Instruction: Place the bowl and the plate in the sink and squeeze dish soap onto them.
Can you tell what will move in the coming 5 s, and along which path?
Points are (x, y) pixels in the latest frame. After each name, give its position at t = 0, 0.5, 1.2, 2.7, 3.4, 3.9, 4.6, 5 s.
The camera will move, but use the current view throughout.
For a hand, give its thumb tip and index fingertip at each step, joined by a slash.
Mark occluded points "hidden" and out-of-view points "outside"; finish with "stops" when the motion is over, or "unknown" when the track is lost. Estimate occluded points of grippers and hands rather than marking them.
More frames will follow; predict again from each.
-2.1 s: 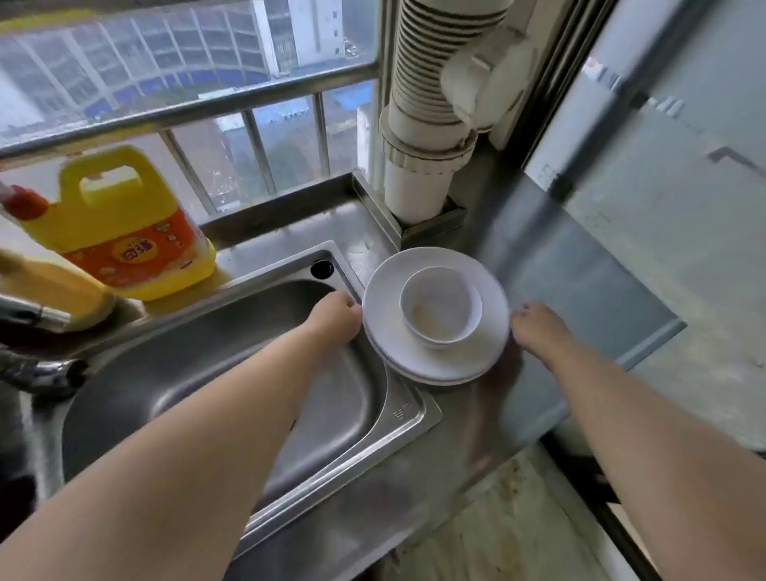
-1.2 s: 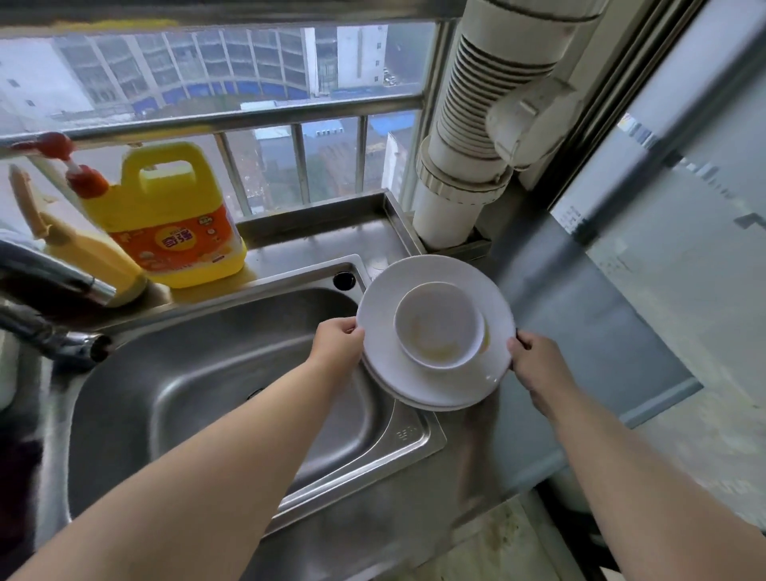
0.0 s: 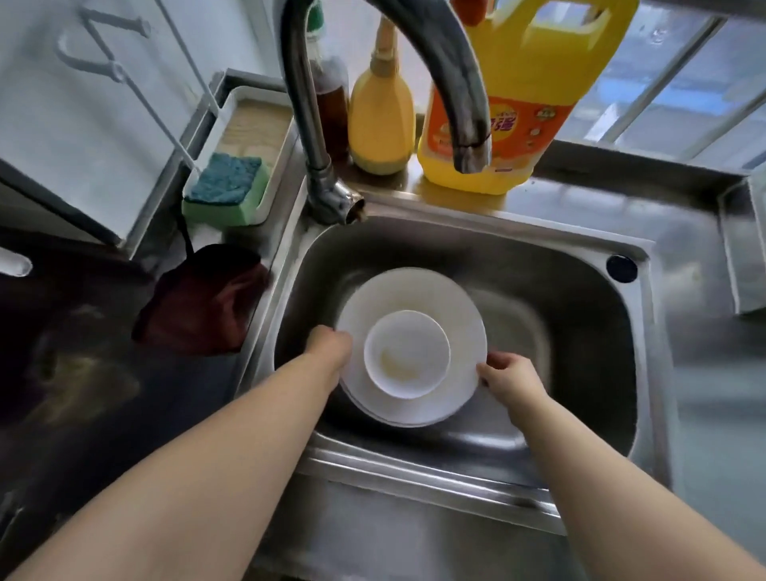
small white bowl: (407, 353) (393, 346) (394, 340) stops
stack of white plates: (410, 347) (397, 341) stops
yellow dish soap jug with red pump: (509, 96) (509, 96) (509, 96) (516, 393) (513, 403) (513, 405) (514, 403) (515, 399)
left hand: (343, 343)/(341, 337) (344, 325)/(343, 319) (362, 280)/(355, 264) (444, 344)/(441, 357) (451, 328)/(466, 362) (454, 335)/(467, 370) (477, 323)/(488, 370) (503, 307)/(496, 355)
right hand: (476, 363)/(473, 355) (465, 369)/(458, 361) (530, 217)/(533, 211) (524, 345)/(522, 321) (505, 371)/(518, 363) (509, 374)/(524, 365) (526, 373)/(539, 368) (542, 367)/(552, 371)

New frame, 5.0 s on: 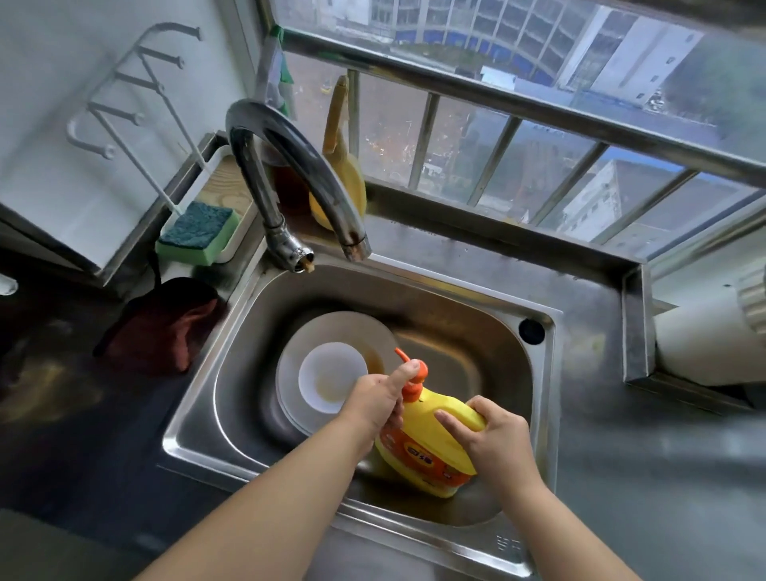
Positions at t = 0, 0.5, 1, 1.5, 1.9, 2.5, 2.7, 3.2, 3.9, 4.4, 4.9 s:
yellow dish soap jug with red pump: (429, 440) (429, 437) (429, 437) (429, 439) (428, 440) (432, 441) (443, 421) (463, 261) (423, 196) (422, 195) (459, 200)
left hand: (415, 358)/(405, 399) (415, 354)/(408, 385) (418, 356)/(414, 385) (417, 356)/(409, 387) (416, 359)/(410, 388) (419, 364)/(408, 402) (407, 362)/(397, 391) (350, 303)/(346, 312) (325, 289)/(322, 297) (331, 294)/(328, 304) (325, 301)/(323, 311)
right hand: (440, 413)/(456, 417) (441, 409)/(456, 412) (440, 409)/(455, 414) (442, 417)/(456, 416) (440, 419)/(454, 418) (445, 427)/(455, 419) (448, 416)/(461, 406) (479, 205)/(494, 211) (437, 133)/(451, 120) (438, 141)/(448, 116) (478, 132)/(496, 118)

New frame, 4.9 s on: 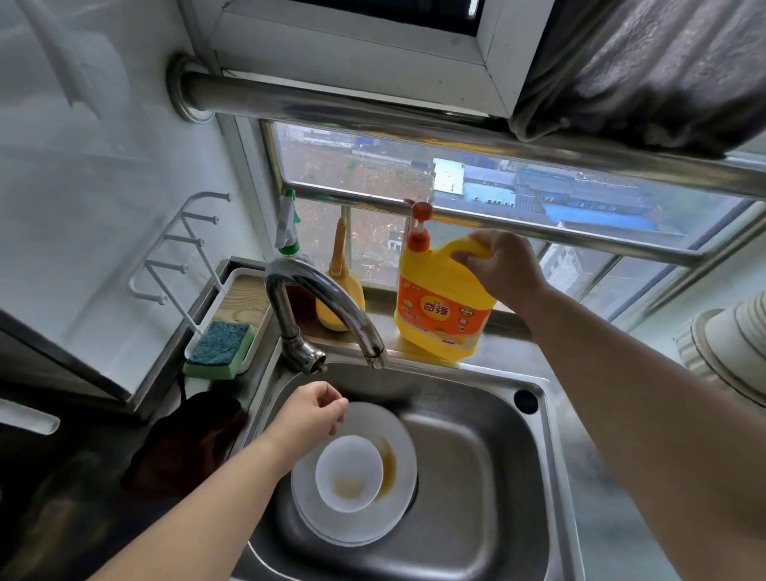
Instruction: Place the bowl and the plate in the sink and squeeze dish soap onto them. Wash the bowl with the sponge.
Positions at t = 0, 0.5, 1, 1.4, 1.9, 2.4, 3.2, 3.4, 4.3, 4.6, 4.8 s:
yellow dish soap jug with red pump: (444, 298) (454, 302) (456, 306) stops
green sponge with dark scouring side: (219, 349) (219, 349) (219, 349) (219, 349) (219, 349) (221, 344) (369, 464) (390, 473) (396, 482) (403, 483) (412, 478)
left hand: (343, 400)/(341, 409) (350, 406)/(350, 416) (352, 409)/(352, 419) (335, 436)/(335, 445) (205, 378)/(202, 369) (238, 364)/(198, 345) (337, 477)/(372, 500) (349, 495)/(353, 509) (316, 460)/(315, 458) (322, 465)/(317, 460) (331, 464)/(328, 460)
right hand: (452, 253)/(463, 239) (471, 266)/(484, 247) (488, 273)/(496, 256) (407, 437)/(408, 425) (275, 408)/(275, 402) (282, 400)/(278, 397) (385, 458)/(374, 439) (399, 455)/(390, 439) (387, 475)/(396, 461) (396, 476)/(403, 463) (405, 471)/(413, 458)

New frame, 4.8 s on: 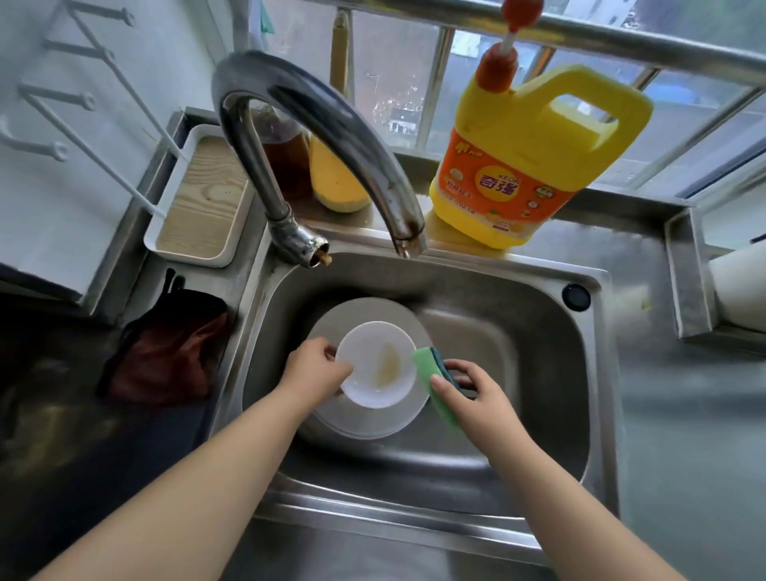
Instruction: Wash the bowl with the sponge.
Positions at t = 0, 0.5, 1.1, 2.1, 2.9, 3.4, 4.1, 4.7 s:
small white bowl: (376, 364) (412, 351) (431, 361) (424, 354) (437, 339) (428, 343) (446, 373) (437, 353)
green sponge with dark scouring side: (439, 383) (484, 381) (444, 402) (436, 398) (435, 398) (446, 377) (457, 329) (428, 412)
left hand: (343, 367)/(340, 361) (394, 359)/(393, 351) (426, 379)/(417, 371) (417, 360)/(415, 362) (413, 338)/(424, 351) (411, 319)/(421, 331) (419, 373)/(454, 338) (420, 348)/(420, 314)
right hand: (432, 376)/(439, 361) (477, 372)/(486, 358) (440, 428)/(423, 397) (434, 419)/(413, 395) (423, 404)/(407, 367) (450, 416)/(448, 374) (485, 355)/(444, 334) (411, 395)/(400, 381)

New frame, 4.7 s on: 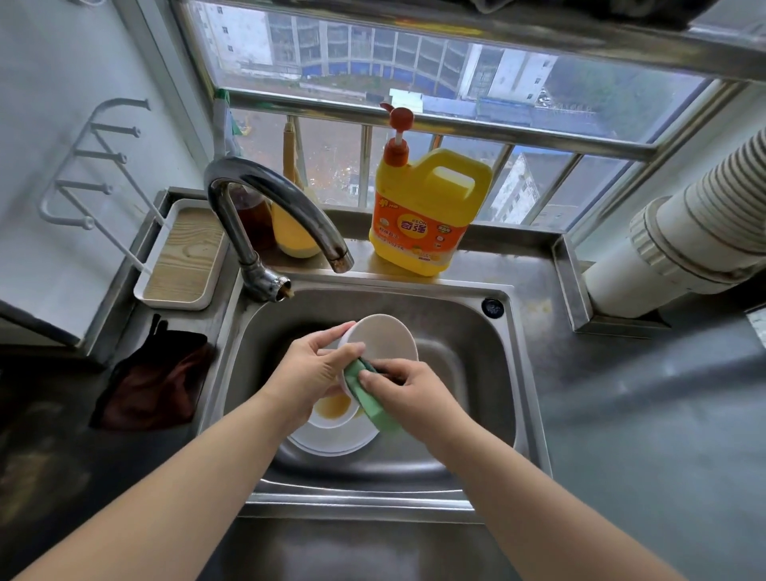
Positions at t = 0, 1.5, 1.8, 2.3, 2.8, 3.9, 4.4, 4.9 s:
small white bowl: (379, 353) (380, 344) (382, 336) (372, 334) (368, 360) (362, 353) (367, 335) (369, 341)
green sponge with dark scouring side: (372, 393) (381, 357) (378, 369) (383, 356) (365, 384) (370, 378) (384, 355) (383, 367)
left hand: (364, 348)/(363, 325) (361, 333)/(369, 322) (369, 327)/(367, 306) (366, 340)/(380, 341) (354, 325)/(374, 350) (350, 338)/(358, 357) (370, 355)/(373, 336) (371, 325)/(373, 344)
right hand: (356, 378)/(350, 373) (381, 337)/(367, 329) (364, 364)/(353, 346) (372, 334)/(363, 325) (356, 401)/(340, 377) (365, 397)/(345, 374) (378, 336)/(366, 324) (374, 383)/(350, 356)

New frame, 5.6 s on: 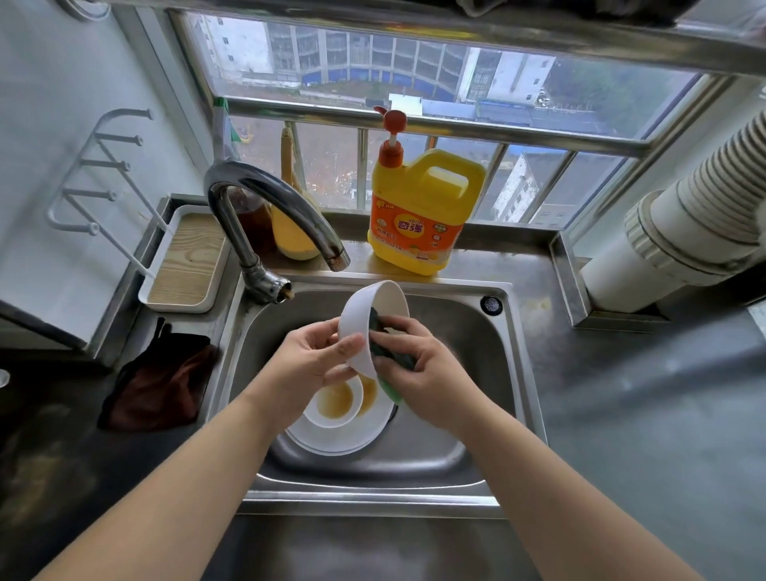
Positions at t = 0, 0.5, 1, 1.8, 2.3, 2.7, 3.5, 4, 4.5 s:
small white bowl: (372, 327) (367, 323) (365, 331) (363, 335) (354, 328) (365, 324) (369, 332) (363, 327) (353, 330)
left hand: (368, 344)/(374, 329) (377, 354)/(378, 334) (361, 301)/(367, 338) (364, 308)/(370, 338) (355, 342)/(358, 299) (353, 306)/(363, 305) (359, 309)/(369, 334) (341, 301)/(360, 308) (358, 344)/(361, 302)
right hand: (372, 362)/(356, 335) (378, 325)/(367, 317) (358, 364)/(347, 330) (368, 373)/(347, 343) (359, 339)/(351, 319) (360, 350)/(352, 316) (364, 350)/(355, 321) (358, 364)/(342, 330) (365, 329)/(354, 315)

